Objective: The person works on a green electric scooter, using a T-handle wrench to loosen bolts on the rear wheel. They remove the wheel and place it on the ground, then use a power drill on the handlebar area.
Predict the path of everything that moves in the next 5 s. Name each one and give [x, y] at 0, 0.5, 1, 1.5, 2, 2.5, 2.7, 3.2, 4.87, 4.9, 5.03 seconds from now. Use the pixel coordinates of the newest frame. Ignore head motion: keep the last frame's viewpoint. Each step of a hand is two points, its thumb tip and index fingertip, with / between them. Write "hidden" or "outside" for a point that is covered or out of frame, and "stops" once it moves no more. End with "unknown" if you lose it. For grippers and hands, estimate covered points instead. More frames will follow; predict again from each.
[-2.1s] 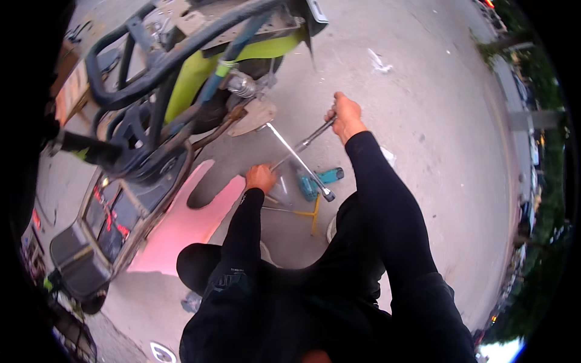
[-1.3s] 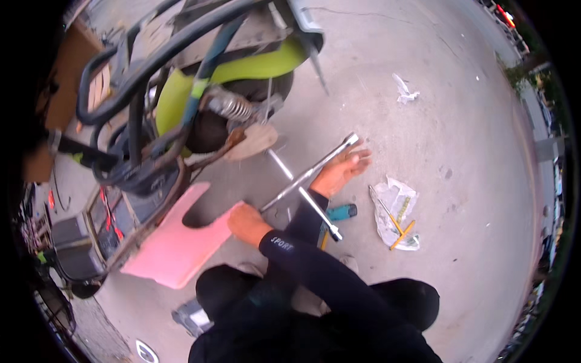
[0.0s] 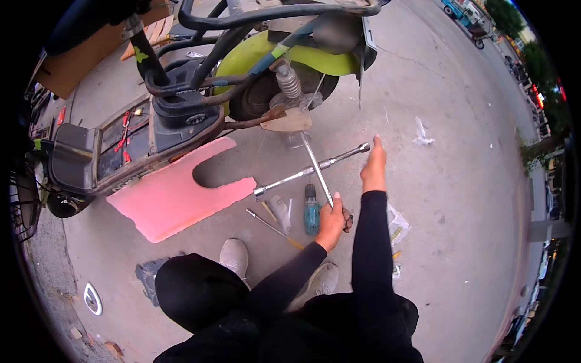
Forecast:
chrome cross wrench: [317, 168] [313, 168] [313, 167] [292, 167] [303, 161] [300, 157] [315, 171] [308, 167] [274, 149] [268, 148] [295, 160]
left hand: [336, 192]/[343, 213] [329, 190]/[341, 205] [322, 185]/[341, 203] [301, 182]/[319, 199] [319, 190]/[329, 191] [321, 209]/[329, 211] [325, 199]/[331, 207] [315, 191]/[327, 209] [319, 213]/[322, 213] [318, 216]/[321, 214] [320, 214]/[326, 215]
right hand: [380, 137]/[375, 144] [238, 201]/[243, 192] [385, 131]/[364, 128] [328, 135]/[352, 130] [313, 138]/[311, 144] [292, 137]/[299, 157] [345, 120]/[340, 139] [214, 194]/[216, 184] [266, 140]/[283, 154] [257, 140]/[278, 154] [273, 142]/[291, 156]

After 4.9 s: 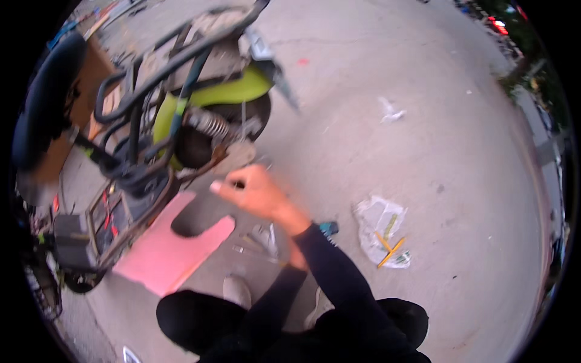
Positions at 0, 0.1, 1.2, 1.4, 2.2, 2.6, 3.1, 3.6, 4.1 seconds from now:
chrome cross wrench: [241, 185] [271, 189] [287, 194] [278, 198] [274, 198] [290, 196] [286, 196] [272, 200] [278, 197]
left hand: [313, 234]/[316, 231] [315, 231]/[323, 231] [290, 213]/[275, 214] [281, 206]/[277, 206] [291, 210]/[293, 205] [277, 215]/[269, 212] [318, 177]/[322, 170] [297, 202]/[301, 200] [295, 199]/[296, 195]
right hand: [216, 187]/[241, 193] [233, 183]/[256, 190] [341, 138]/[334, 155] [285, 144]/[288, 164] [326, 156]/[315, 163] [332, 139]/[331, 155] [222, 238]/[227, 231] [332, 149]/[316, 160] [248, 182]/[254, 194]

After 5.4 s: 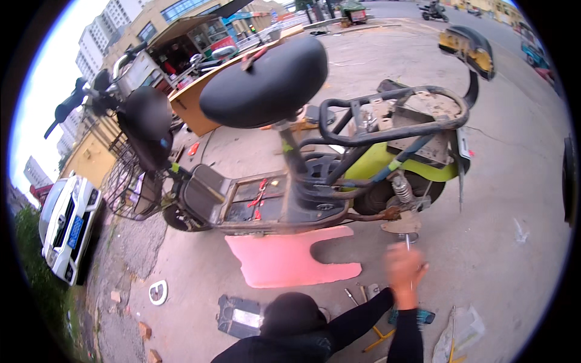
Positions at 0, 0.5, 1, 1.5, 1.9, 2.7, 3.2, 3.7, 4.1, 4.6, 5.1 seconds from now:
chrome cross wrench: [409, 259] [415, 264] [403, 268] [418, 268] [426, 270] [410, 267] [412, 269] stops
left hand: [421, 271]/[421, 269] [428, 267]/[432, 268] [414, 305]/[417, 312] [428, 303]/[428, 308] [419, 303]/[422, 311] [423, 300]/[420, 309] [424, 298]/[423, 307] [419, 296]/[419, 305] [415, 294]/[413, 305] [417, 297]/[415, 308] [420, 290]/[420, 300]
right hand: [393, 258]/[394, 257] [460, 241]/[456, 242] [414, 222]/[411, 235] [429, 241]/[448, 232] [441, 245]/[439, 241] [384, 260]/[403, 242] [347, 274]/[354, 259] [429, 243]/[431, 242] [406, 249]/[429, 244] [355, 280]/[364, 273] [457, 240]/[447, 237]

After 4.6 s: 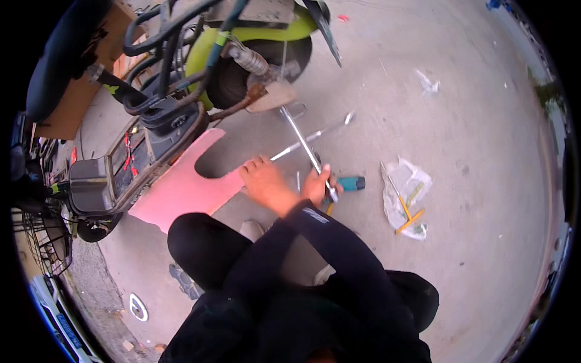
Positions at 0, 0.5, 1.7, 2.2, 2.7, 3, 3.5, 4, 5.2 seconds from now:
left hand: [328, 167]/[332, 179] [326, 160]/[333, 170] [323, 164]/[328, 170] [332, 165]/[334, 174] [329, 164]/[331, 173] [331, 165]/[332, 170] [329, 165]/[329, 172] [331, 162]/[331, 167] [332, 161]/[332, 167]
right hand: [249, 181]/[254, 169] [339, 92]/[326, 93] [303, 108]/[326, 96] [224, 196]/[217, 173] [234, 180]/[232, 170] [304, 105]/[333, 90] [224, 188]/[223, 178] [248, 176]/[247, 156] [322, 123]/[319, 117]

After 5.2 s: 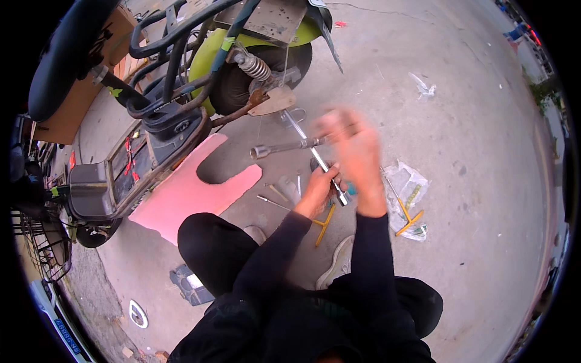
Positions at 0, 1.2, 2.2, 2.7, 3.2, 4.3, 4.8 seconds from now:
chrome cross wrench: [308, 144] [299, 155] [310, 215] [321, 207] stops
rusty metal plate: [275, 101] [275, 101] [275, 101] [313, 98] [315, 130] stops
left hand: [340, 165]/[340, 170] [324, 164]/[326, 172] [321, 235]/[317, 243] [293, 206]/[291, 193] [247, 129]/[243, 124] [280, 141]/[275, 135] [293, 171]/[288, 160]
right hand: [335, 127]/[331, 121] [242, 227]/[236, 204] [311, 111]/[308, 117] [314, 102]/[311, 109] [276, 146]/[283, 141] [398, 208]/[403, 204] [407, 204]/[403, 205]

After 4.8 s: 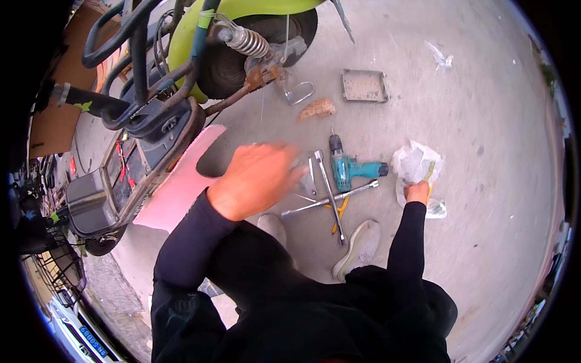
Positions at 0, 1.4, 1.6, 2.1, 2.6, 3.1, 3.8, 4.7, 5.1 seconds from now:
yellow T-handle wrench: [425, 187] [315, 115] [317, 110] [381, 152] [387, 184] stops
left hand: [296, 173]/[289, 158] [285, 165]/[278, 151] [287, 161]/[280, 148] [298, 165]/[291, 152] [338, 191]/[337, 173] [335, 183]/[330, 167] [239, 101]/[235, 96] [259, 113]/[261, 100] [225, 152]/[224, 145]
right hand: [419, 179]/[415, 180] [295, 120]/[278, 134] [298, 121]/[279, 134] [377, 149]/[364, 156] [282, 94]/[297, 82] [265, 75]/[272, 72] [318, 144]/[315, 144] [390, 154]/[388, 140] [375, 162]/[375, 155]

